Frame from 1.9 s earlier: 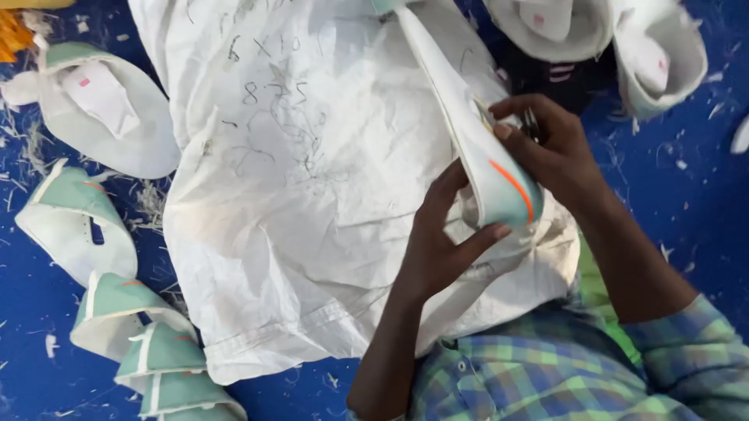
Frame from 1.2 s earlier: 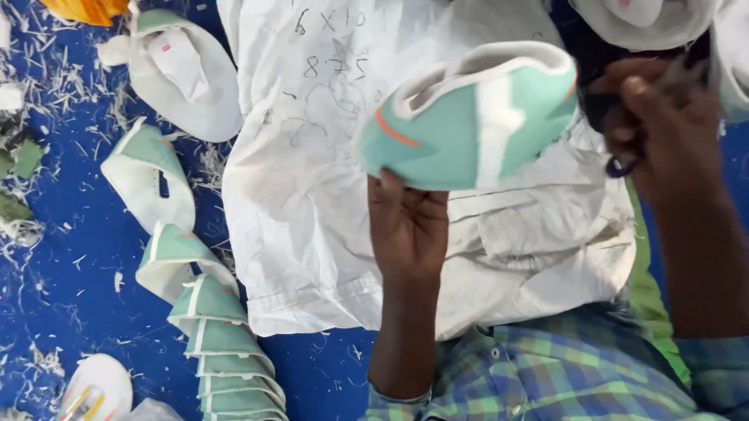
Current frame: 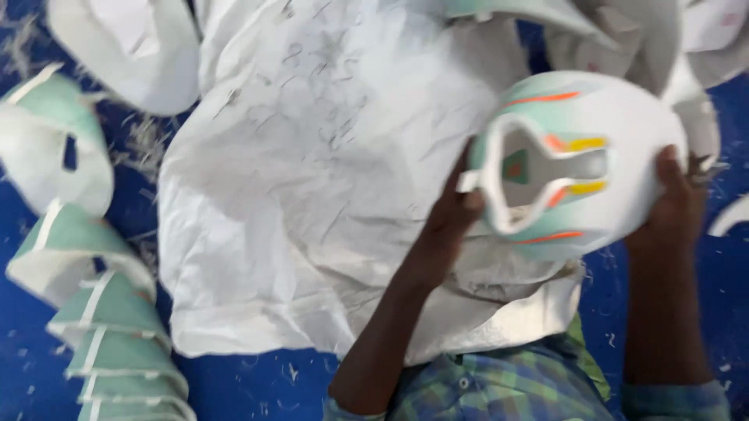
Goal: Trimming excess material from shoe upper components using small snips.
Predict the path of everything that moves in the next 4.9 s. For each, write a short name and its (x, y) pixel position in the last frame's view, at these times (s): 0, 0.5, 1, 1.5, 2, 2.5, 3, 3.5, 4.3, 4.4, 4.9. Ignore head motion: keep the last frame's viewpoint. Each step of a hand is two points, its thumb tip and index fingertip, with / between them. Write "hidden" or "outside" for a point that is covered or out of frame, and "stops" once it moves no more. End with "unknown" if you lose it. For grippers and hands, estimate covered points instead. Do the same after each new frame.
small dark thread snips: (698, 173) outside outside outside hidden hidden hidden hidden hidden hidden hidden
mint and white shoe upper: (576, 164) (748, 221) outside outside outside outside outside outside hidden hidden hidden
mint and white shoe upper: (521, 12) (521, 12) (521, 12) (521, 12) (521, 12) (521, 12) (521, 12) outside (339, 91) (321, 109) (316, 146)
mint and white shoe upper: (614, 35) (614, 35) (614, 35) (614, 35) (614, 35) (614, 35) (638, 43) (583, 127) (491, 170) stops
left hand: (478, 198)/(471, 145) (345, 151)/(353, 138) (341, 150)/(347, 135) (339, 150)/(344, 138) (335, 150)/(344, 136) (328, 161)/(336, 148) (337, 168)/(343, 152) (458, 118)/(464, 82) (419, 203)/(409, 191) (410, 209)/(401, 199) (396, 231)/(379, 206)
right hand: (668, 146)/(667, 117) outside outside outside unknown

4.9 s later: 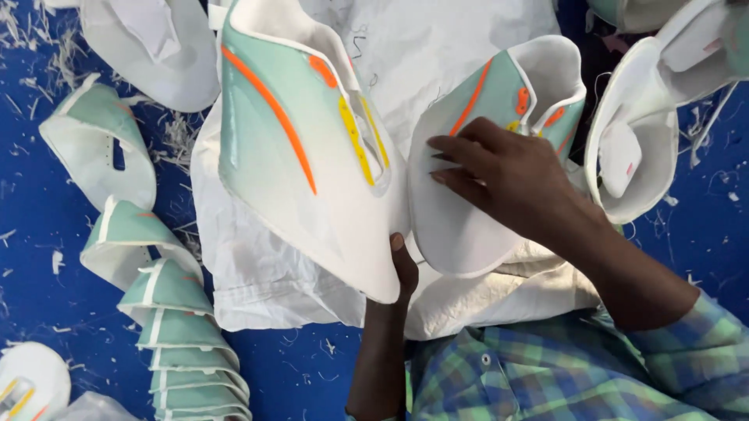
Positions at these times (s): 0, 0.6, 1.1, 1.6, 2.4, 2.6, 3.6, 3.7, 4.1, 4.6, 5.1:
small dark thread snips: hidden (477, 157) (471, 151) hidden hidden hidden hidden (579, 154) (542, 113) (507, 129) (516, 121)
mint and white shoe upper: (314, 152) (346, 140) (401, 119) (326, 165) (326, 153) (319, 170) (497, 117) (495, 120) (489, 111) (507, 101) (502, 104)
mint and white shoe upper: (491, 158) (491, 158) (491, 158) (491, 158) (508, 123) (503, 139) (636, 69) stops
left hand: (397, 233)/(378, 209) (394, 238)/(383, 222) (400, 244)/(392, 233) (363, 217)/(354, 206) (389, 234)/(367, 219) (374, 237)/(349, 224) (455, 176)/(448, 168) (461, 185)/(448, 175) (474, 142)/(490, 106) (482, 112)/(478, 110) (466, 110)/(467, 111)
right hand: (440, 178)/(436, 148) (439, 158)/(440, 139) (449, 154)/(457, 141) (501, 356)/(463, 333) (496, 166)/(490, 175) (515, 153)/(508, 162) (653, 94)/(652, 60) (577, 120)/(591, 68) (529, 129)/(544, 88) (503, 142)/(512, 119) (506, 129)/(519, 116)

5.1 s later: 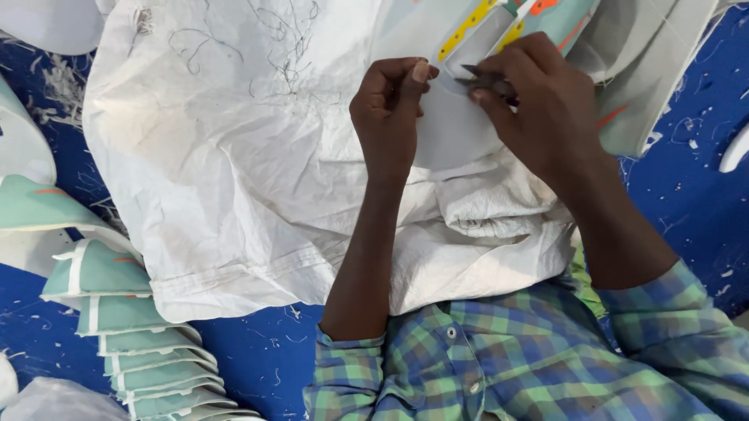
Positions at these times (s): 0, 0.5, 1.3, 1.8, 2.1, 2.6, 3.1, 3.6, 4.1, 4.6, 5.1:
small dark thread snips: (486, 81) (585, 23) (586, 152) (484, 183) (446, 214) (460, 199) (467, 202) (493, 172) (489, 165) (481, 139) (436, 186)
mint and white shoe upper: (468, 56) (470, 56) (445, 77) (329, 127) (336, 167) (374, 143) (380, 154) (384, 148) (374, 152) (367, 154) (359, 145)
left hand: (423, 66)/(424, 65) (307, 95)/(285, 79) (400, 233)/(324, 158) (329, 206)/(333, 176) (352, 220)/(305, 175) (220, 202)/(211, 189) (352, 171)/(346, 180) (389, 199)/(369, 176) (387, 174)/(383, 179) (330, 188)/(325, 178) (405, 189)/(397, 167)
right hand: (473, 91)/(489, 74) (557, 41)/(581, 10) (579, 109)/(592, 96) (436, 198)/(434, 126) (420, 217)/(416, 143) (428, 219)/(432, 134) (436, 220)/(437, 138) (461, 189)/(456, 125) (473, 169)/(471, 114) (453, 156)/(456, 126) (423, 190)/(429, 173)

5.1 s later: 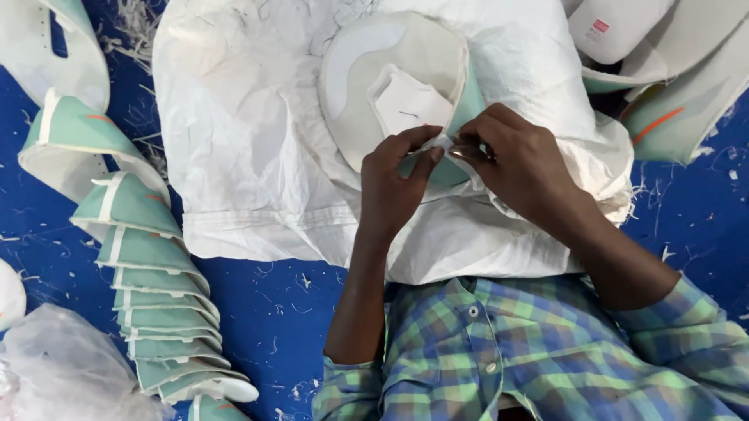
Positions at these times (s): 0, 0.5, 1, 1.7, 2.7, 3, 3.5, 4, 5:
small dark thread snips: (470, 149) (509, 119) (484, 135) hidden (491, 116) (457, 121) (563, 69) (533, 94) (515, 153)
mint and white shoe upper: (404, 99) (400, 102) (401, 101) (447, 85) (430, 66) (428, 66) (431, 63) (320, 53) (356, 96)
left hand: (439, 150)/(435, 127) (443, 152)/(435, 117) (416, 128)/(415, 123) (415, 126)/(418, 108) (435, 130)/(430, 127) (447, 137)/(440, 131) (457, 155)/(430, 109) (286, 112)/(298, 91) (326, 131)/(304, 83)
right hand: (457, 151)/(466, 135) (486, 123)/(491, 116) (468, 153)/(467, 99) (484, 150)/(545, 52) (474, 121)/(472, 86) (456, 132)/(465, 112) (542, 83)/(570, 62) (514, 105)/(534, 65) (499, 174)/(487, 146)

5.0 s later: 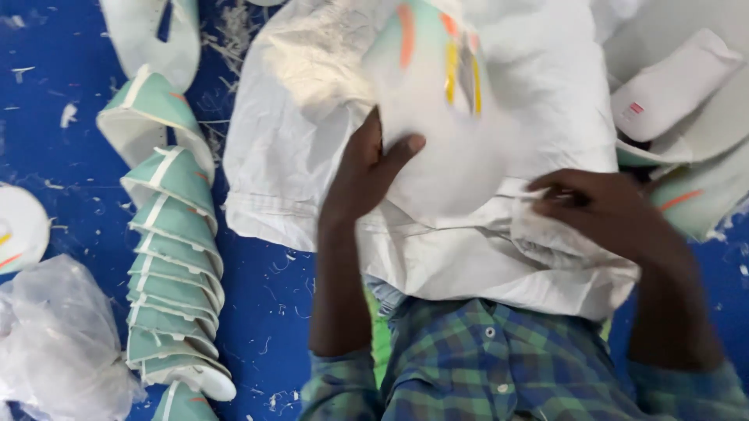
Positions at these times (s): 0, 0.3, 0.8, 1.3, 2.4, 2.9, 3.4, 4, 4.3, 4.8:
small dark thread snips: (562, 196) (573, 182) (595, 152) (599, 157) (619, 148) (629, 158) (637, 166) (654, 139) (572, 154) (558, 152)
mint and white shoe upper: (445, 111) (504, 218) (507, 202) (506, 205) (517, 190) (587, 133) (538, 130) (544, 127) stops
left hand: (413, 133)/(402, 93) (495, 195)/(479, 179) (283, 72)/(242, 53) (362, 102)/(370, 99) (322, 131)/(329, 126) (553, 228)/(581, 221) (522, 230)/(525, 225) (563, 130)/(559, 131) (555, 129)/(550, 134) (548, 137)/(543, 143)
right hand: (544, 213)/(535, 187) (577, 191)/(616, 101) (538, 161)/(554, 126) (540, 166)/(559, 129) (568, 153)/(593, 122) (719, 130)/(720, 90) (615, 149)/(640, 117) (627, 142)/(663, 114) (569, 164)/(577, 150) (562, 159)/(563, 154)

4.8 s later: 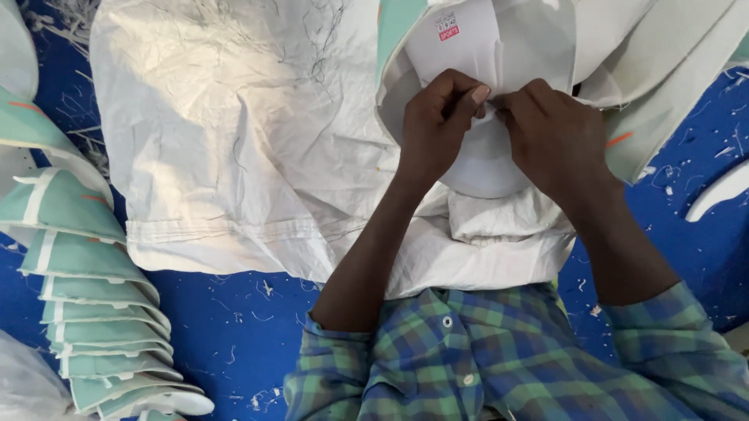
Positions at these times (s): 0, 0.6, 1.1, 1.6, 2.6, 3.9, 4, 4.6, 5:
small dark thread snips: (497, 105) (477, 122) (469, 128) (475, 125) (486, 119) (424, 126) (430, 109) (483, 125) (521, 137)
mint and white shoe upper: (477, 76) (467, 81) (466, 84) (465, 82) (470, 83) (459, 66) (460, 70) (441, 84) (414, 91)
left hand: (483, 91)/(479, 97) (452, 131)/(445, 127) (455, 131)/(450, 124) (467, 144)/(471, 134) (368, 115)/(360, 129) (379, 138)/(380, 139) (387, 131)/(346, 107) (374, 149)/(344, 94) (322, 155)/(350, 119)
right hand: (502, 112)/(503, 107) (480, 136)/(479, 119) (476, 136)/(479, 122) (485, 135)/(477, 123) (480, 129)/(490, 115) (403, 126)/(400, 109) (419, 114)/(417, 103) (543, 88)/(560, 35) (494, 125)/(507, 93)

